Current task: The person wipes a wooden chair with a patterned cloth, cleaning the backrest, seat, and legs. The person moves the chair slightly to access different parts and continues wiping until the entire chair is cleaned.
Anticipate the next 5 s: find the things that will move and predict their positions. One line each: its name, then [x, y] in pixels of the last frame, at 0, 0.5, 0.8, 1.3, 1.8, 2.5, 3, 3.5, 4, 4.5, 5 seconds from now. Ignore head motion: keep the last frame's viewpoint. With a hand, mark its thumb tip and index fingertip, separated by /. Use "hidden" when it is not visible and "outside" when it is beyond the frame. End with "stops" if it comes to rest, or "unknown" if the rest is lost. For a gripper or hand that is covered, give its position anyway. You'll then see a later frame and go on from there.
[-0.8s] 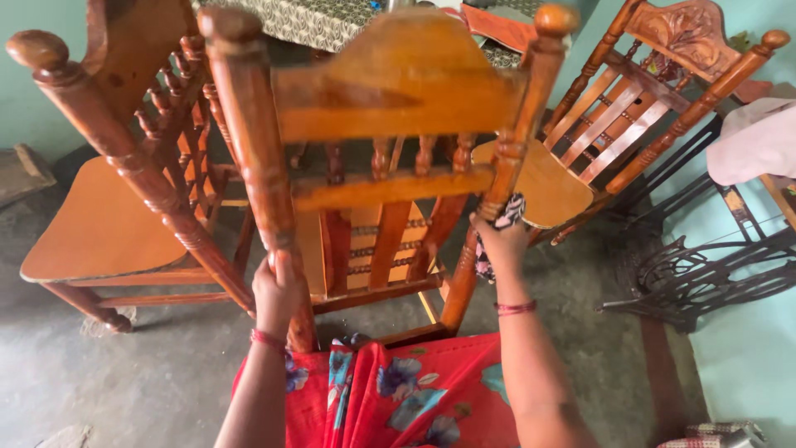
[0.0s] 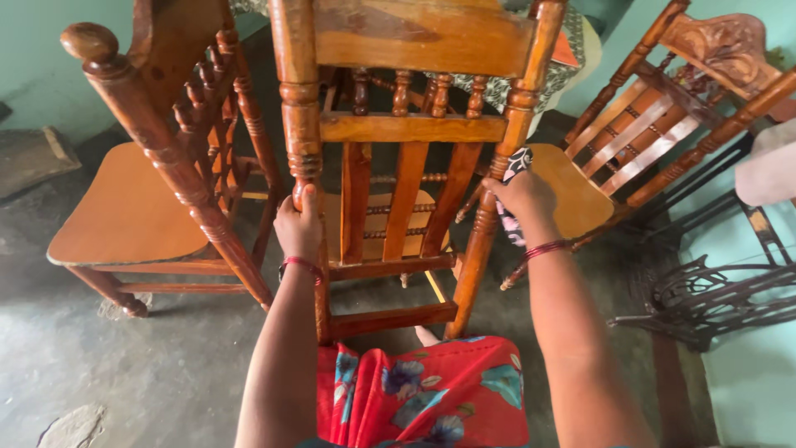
black and white patterned cloth: [514, 184] [335, 124] [394, 100] [437, 135] [397, 191] [430, 176] [415, 256] [472, 173] [429, 257] [431, 261] [457, 214]
right hand: [485, 184]/[514, 188] [313, 150]/[328, 110] [390, 92]/[385, 78] [411, 152]/[447, 117] [388, 218]/[376, 207] [429, 197]/[442, 162] [407, 271]/[407, 251] [462, 196]/[480, 158] [425, 273]/[423, 244] [423, 271]/[434, 250] [453, 233]/[469, 211]

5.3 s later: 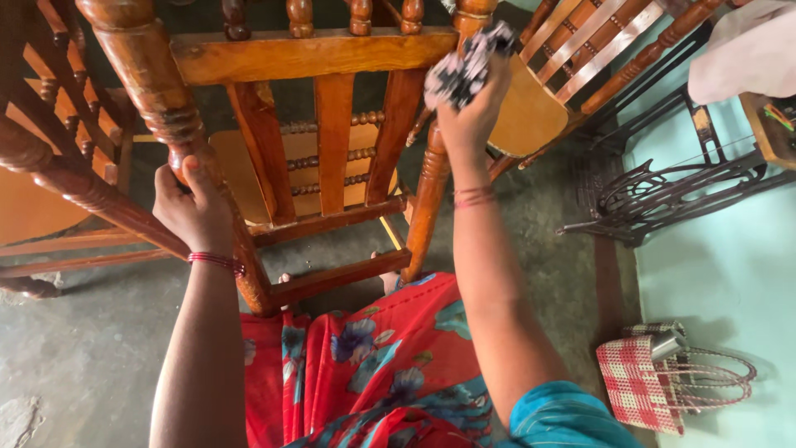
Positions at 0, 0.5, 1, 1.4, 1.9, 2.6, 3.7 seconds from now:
wooden chair with slatted back: [333, 109] [337, 109] [335, 111] [331, 105] [314, 115] [327, 118] [333, 116]
black and white patterned cloth: [465, 70] [419, 224] [500, 50] [456, 69] [314, 74] [307, 223] [342, 221]
right hand: [446, 92]/[485, 53] [406, 235]/[415, 215] [473, 69]/[534, 23] [433, 80]/[475, 46] [279, 100]/[309, 63] [299, 243]/[287, 234] [331, 232]/[312, 212]

